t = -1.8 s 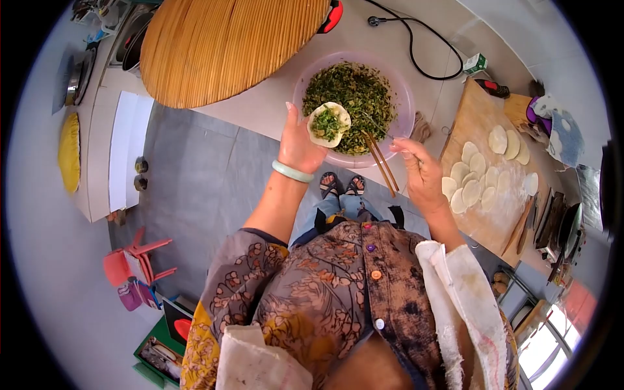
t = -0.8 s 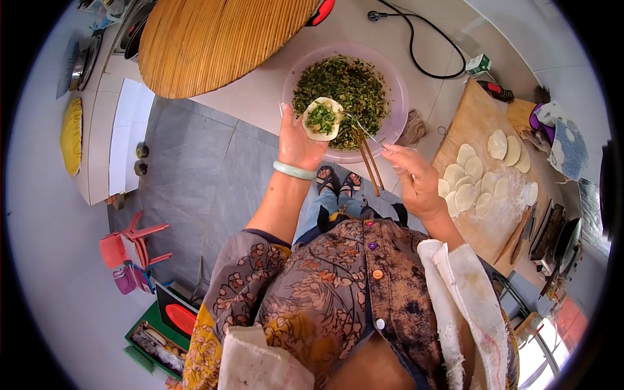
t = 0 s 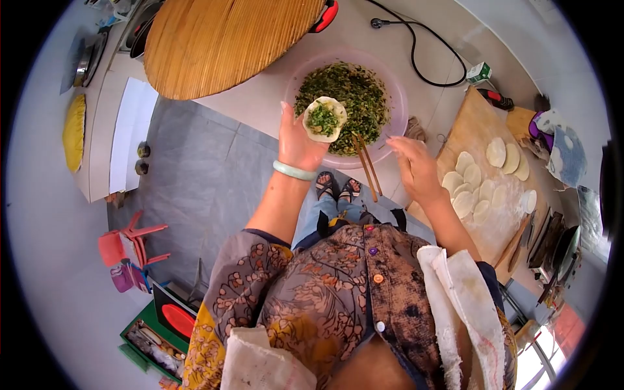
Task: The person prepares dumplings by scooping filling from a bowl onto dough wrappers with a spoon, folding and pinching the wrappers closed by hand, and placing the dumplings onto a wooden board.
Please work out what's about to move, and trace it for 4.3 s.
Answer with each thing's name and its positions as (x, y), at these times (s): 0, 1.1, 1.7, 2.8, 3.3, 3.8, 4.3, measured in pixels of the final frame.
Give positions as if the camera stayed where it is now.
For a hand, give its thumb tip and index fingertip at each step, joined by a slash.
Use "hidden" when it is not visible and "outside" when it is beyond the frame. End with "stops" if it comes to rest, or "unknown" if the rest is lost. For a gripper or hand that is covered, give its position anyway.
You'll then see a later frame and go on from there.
dumpling wrapper with green filling: (325, 119) (352, 153) (353, 164) (360, 171) (367, 161) (362, 157) (362, 155)
left hand: (285, 102)/(326, 97) (324, 129)/(359, 129) (364, 172)/(364, 144) (364, 175)/(363, 154) (364, 166)/(363, 147) (365, 164)/(362, 144) (367, 161)/(363, 140)
right hand: (397, 153)/(391, 145) (371, 171)/(373, 162) (371, 161)/(375, 156) (382, 169)/(382, 148) (387, 170)/(387, 159) (385, 163)/(386, 158) (383, 158)/(381, 150)

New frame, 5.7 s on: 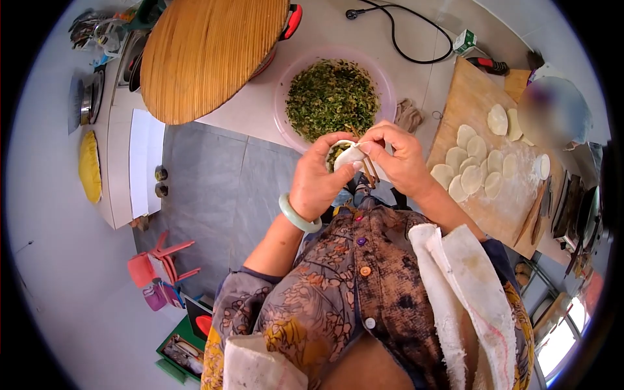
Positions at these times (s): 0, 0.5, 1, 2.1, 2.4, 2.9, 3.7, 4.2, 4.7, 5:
dumpling wrapper with green filling: (347, 156) (346, 162) (347, 154) (371, 142) (373, 145) (375, 148) (373, 160) (376, 159) (377, 156) (370, 155)
left hand: (358, 165)/(351, 138) (354, 168)/(343, 130) (344, 165)/(332, 116) (356, 155)/(361, 136) (357, 153)/(359, 138) (357, 151)/(355, 136) (356, 158)/(359, 147) (364, 158)/(363, 140) (354, 173)/(353, 156) (348, 168)/(348, 155)
right hand: (366, 149)/(362, 141) (358, 157)/(349, 148) (355, 172)/(345, 128) (365, 160)/(360, 128) (365, 161)/(362, 131) (367, 163)/(364, 135) (367, 173)/(364, 140) (372, 171)/(367, 148) (379, 167)/(374, 139) (370, 166)/(366, 139)

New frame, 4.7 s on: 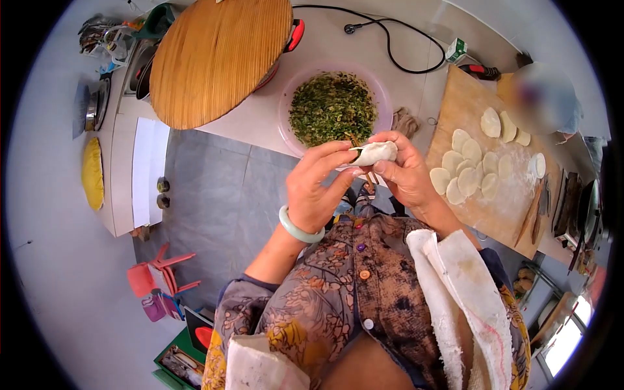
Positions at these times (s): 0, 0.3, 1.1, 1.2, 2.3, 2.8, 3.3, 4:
dumpling wrapper with green filling: (373, 153) (367, 153) (364, 141) (364, 140) (360, 148) stops
left hand: (352, 170)/(352, 152) (347, 166)/(347, 154) (339, 154)/(340, 142) (339, 153)/(340, 142) (342, 155)/(341, 141) (338, 156)/(339, 151) (341, 155)/(340, 151) (328, 156)/(332, 145)
right hand: (376, 164)/(371, 138) (368, 163)/(363, 139) (367, 149)/(362, 127) (367, 148)/(362, 126) (358, 158)/(354, 138) (357, 162)/(354, 144) (357, 165)/(353, 149) (366, 159)/(360, 141)

